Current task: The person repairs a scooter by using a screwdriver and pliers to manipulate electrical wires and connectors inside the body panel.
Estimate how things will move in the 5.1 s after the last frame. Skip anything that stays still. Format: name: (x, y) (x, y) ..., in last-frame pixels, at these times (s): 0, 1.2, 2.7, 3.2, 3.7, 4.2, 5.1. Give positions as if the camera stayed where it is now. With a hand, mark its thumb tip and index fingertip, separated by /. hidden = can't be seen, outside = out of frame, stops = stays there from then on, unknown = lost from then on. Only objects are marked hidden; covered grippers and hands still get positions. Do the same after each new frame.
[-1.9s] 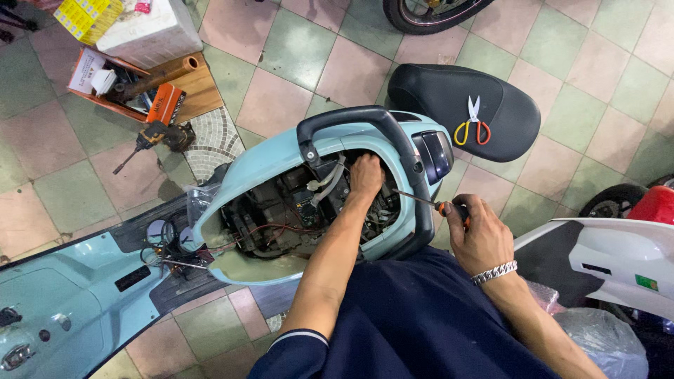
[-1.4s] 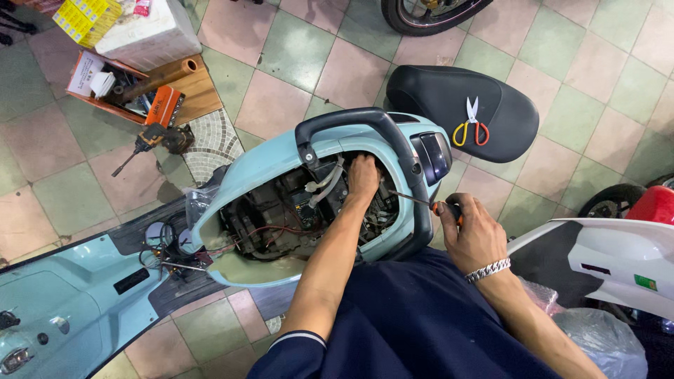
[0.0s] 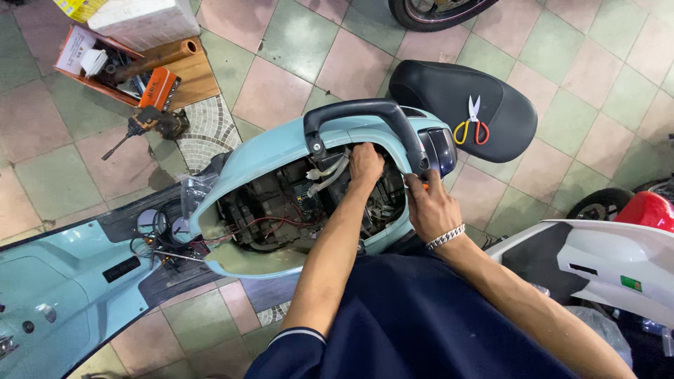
orange and black screwdriver: (420, 183) (390, 155) (388, 156) (388, 159) (389, 162) (389, 164) (395, 165)
left hand: (377, 154)/(371, 152) (378, 152)/(375, 146) (380, 153)/(375, 146) (380, 145)/(380, 142) (382, 154)/(377, 150) (400, 170)/(409, 175) (404, 151)/(413, 160)
right hand: (408, 192)/(407, 177) (397, 164)/(394, 159) (404, 171)/(391, 160) (380, 170)/(366, 145) (388, 165)/(375, 143) (390, 170)/(394, 142) (395, 165)/(405, 151)

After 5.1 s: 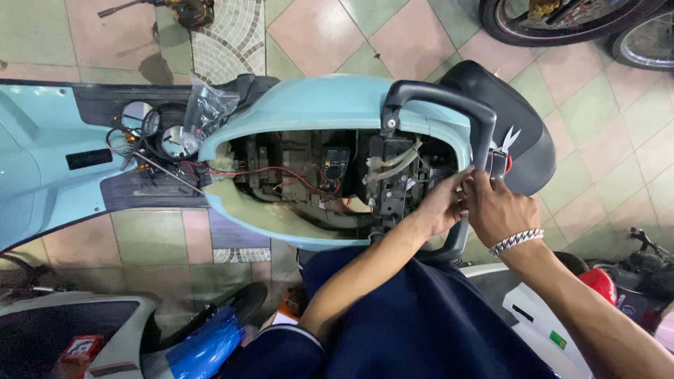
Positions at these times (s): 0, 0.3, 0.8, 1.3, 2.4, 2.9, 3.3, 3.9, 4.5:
orange and black screwdriver: (464, 187) (465, 187) (470, 185) (470, 182) (470, 180) (477, 186) (489, 236) (226, 226) (234, 181)
left hand: (465, 171)/(470, 185) (466, 171)/(466, 188) (461, 171)/(467, 179) (468, 169)/(466, 184) (430, 204)/(434, 213) (401, 195)/(393, 188) (418, 220)/(406, 221) (239, 216)/(237, 219) (203, 180)/(195, 177)
right hand: (467, 189)/(481, 178) (465, 192)/(475, 182) (462, 189)/(484, 163) (469, 195)/(475, 178) (471, 178)/(492, 178) (467, 185)/(489, 180) (487, 239)/(506, 218) (279, 263)/(284, 247) (276, 239)/(281, 235)

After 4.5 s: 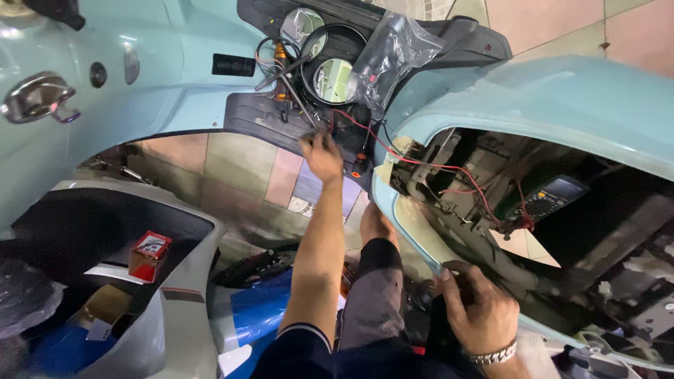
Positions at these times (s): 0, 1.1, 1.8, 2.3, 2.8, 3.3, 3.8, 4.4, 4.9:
thin black electrical wire: hidden hidden (625, 226) (622, 245) (630, 276) outside outside stops
left hand: (330, 136)/(323, 130) (313, 159)/(307, 165) (478, 321)/(468, 310) (588, 355)/(580, 336) outside outside outside outside outside
right hand: (446, 275)/(450, 269) (649, 297)/(667, 285) (635, 217)/(622, 231) (640, 247)/(635, 243) (666, 283)/(659, 285) (673, 313)/(649, 304) outside outside outside

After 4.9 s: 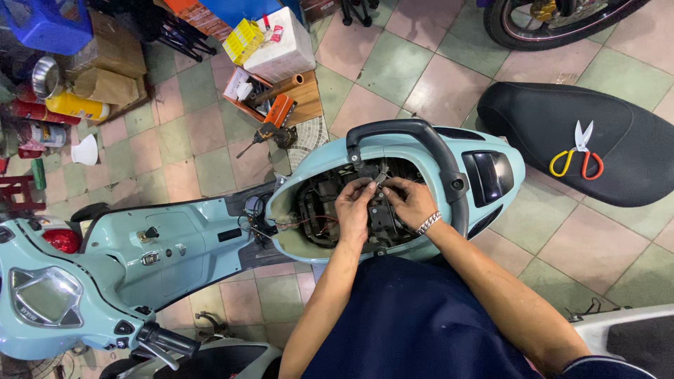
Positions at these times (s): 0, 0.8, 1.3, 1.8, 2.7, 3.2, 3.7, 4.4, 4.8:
left hand: (372, 185)/(370, 180) (376, 191)/(376, 186) (368, 190)/(371, 190) (369, 189)/(371, 192) (370, 194)/(373, 191) (372, 195)/(372, 190) (375, 197)/(374, 193) stops
right hand: (385, 190)/(384, 184) (385, 193)/(384, 185) (385, 193)/(380, 183) (384, 198)/(381, 187) stops

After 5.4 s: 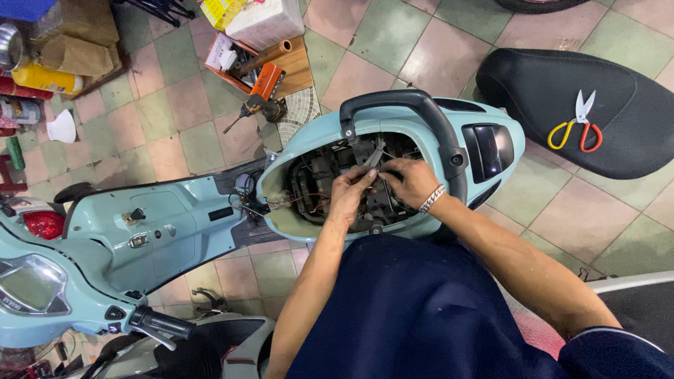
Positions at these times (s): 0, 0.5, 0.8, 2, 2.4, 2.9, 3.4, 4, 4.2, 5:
scissors with yellow and red handles: (579, 122) (579, 122) (579, 122) (612, 86) (551, 121) (431, 201) (401, 198) (401, 194) stops
left hand: (373, 172)/(377, 170) (360, 172)/(367, 168) (379, 169)/(378, 168) (390, 156)/(388, 156) (397, 149)/(391, 148) (380, 167)/(383, 163) (383, 168)/(387, 166) stops
right hand: (382, 176)/(383, 168) (388, 173)/(388, 164) (385, 175)/(389, 164) (578, 123)/(620, 112) (542, 136)/(548, 136) (415, 218)/(429, 189) (394, 200)/(417, 193) (393, 199)/(416, 195) (395, 198)/(417, 194) (394, 195)/(413, 183)

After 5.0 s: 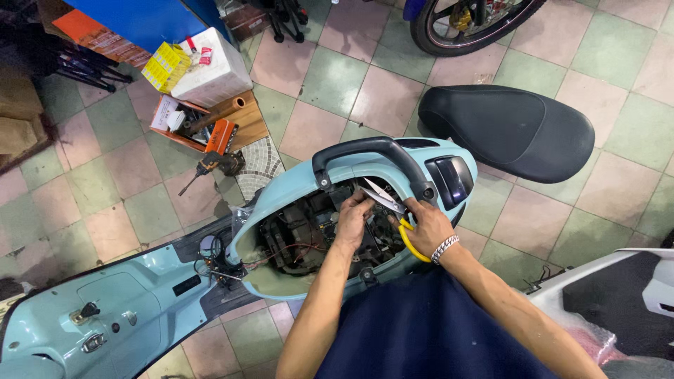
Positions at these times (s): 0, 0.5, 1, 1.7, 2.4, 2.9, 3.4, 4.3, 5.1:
scissors with yellow and red handles: (401, 214) (409, 216) (431, 206) (500, 131) (503, 142) stops
thin black electrical wire: (371, 200) (386, 198) (391, 191) (387, 190) (383, 189) (368, 226) (372, 233) (371, 209) (378, 211)
left hand: (372, 197)/(375, 194) (399, 202)/(388, 197) (402, 193)/(381, 207) (404, 184)/(401, 177) (384, 192)/(377, 186) (367, 227)/(359, 230) (373, 244)/(368, 237) (358, 216)/(363, 209) (372, 215)/(371, 206)
right hand: (390, 220)/(405, 204) (393, 220)/(405, 213) (414, 203)/(429, 196) (485, 139)/(508, 133) (398, 198)/(384, 180) (371, 233)/(379, 222) (377, 236)/(376, 228) (388, 218)/(387, 209) (384, 217)/(385, 210)

